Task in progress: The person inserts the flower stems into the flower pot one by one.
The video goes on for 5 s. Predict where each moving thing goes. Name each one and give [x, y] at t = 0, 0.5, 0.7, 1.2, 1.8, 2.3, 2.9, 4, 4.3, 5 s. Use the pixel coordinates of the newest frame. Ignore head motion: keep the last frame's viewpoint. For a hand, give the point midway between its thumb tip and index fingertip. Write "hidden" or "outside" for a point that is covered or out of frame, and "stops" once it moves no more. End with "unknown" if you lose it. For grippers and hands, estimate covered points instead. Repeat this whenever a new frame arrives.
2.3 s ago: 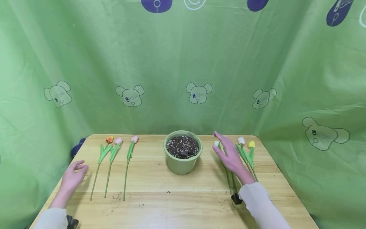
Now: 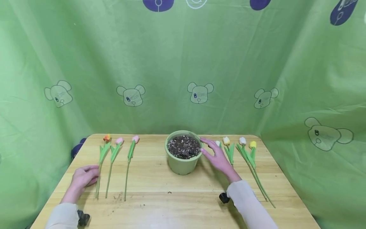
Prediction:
orange-yellow tulip: [102, 159] [103, 149] [105, 146] [113, 139] [128, 124] [143, 118] [158, 112] [174, 113] [181, 112] [188, 113]
left hand: [110, 168] [113, 160] [116, 158] [125, 152] [142, 139] [158, 131] [173, 126] [188, 125] [193, 125] [196, 126]

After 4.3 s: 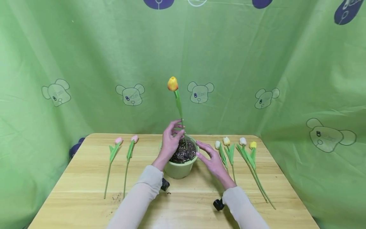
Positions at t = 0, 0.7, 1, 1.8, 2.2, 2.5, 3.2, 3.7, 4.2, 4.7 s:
orange-yellow tulip: [181, 112] [188, 113] [187, 113] [194, 118] [194, 118] [195, 119] stops
left hand: [193, 126] [196, 126] [195, 126] [199, 130] [198, 131] [199, 131] [199, 135] stops

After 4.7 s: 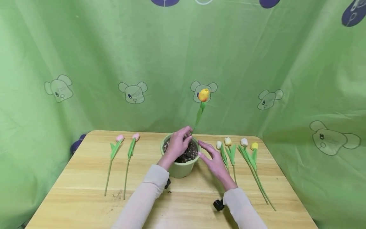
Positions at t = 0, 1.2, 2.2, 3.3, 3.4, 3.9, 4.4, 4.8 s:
left hand: [202, 134] [202, 138] [202, 137] [187, 127] [181, 127] [146, 140] [124, 154] [120, 160]

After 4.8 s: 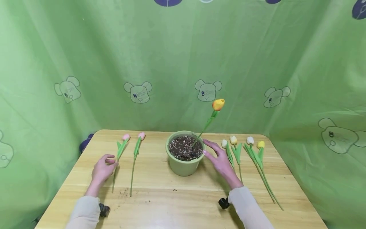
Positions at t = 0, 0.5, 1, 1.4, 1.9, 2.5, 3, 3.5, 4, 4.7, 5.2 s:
pink tulip with spread leaves: [118, 158] [119, 158] [121, 158] [122, 158] [127, 153] [132, 148] [144, 140] [161, 129] [174, 113] [187, 109] [191, 108]
left hand: [126, 159] [129, 162] [130, 164] [130, 164] [133, 160] [138, 155] [151, 147] [167, 137] [181, 123] [194, 119] [198, 118]

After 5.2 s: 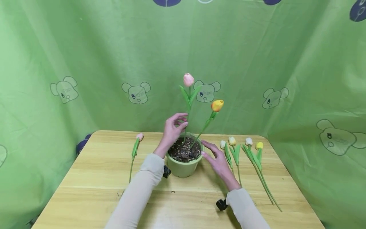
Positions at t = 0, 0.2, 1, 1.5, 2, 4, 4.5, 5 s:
pink tulip with spread leaves: [190, 109] [191, 110] [191, 112] [193, 116] stops
left hand: [197, 119] [198, 119] [198, 122] [199, 125] [199, 127] stops

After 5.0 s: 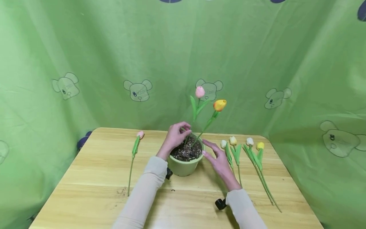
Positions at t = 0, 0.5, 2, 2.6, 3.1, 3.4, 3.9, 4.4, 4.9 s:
left hand: [200, 129] [199, 130] [198, 128] [186, 122] [157, 133] [142, 147] [140, 160] [143, 163] [142, 163]

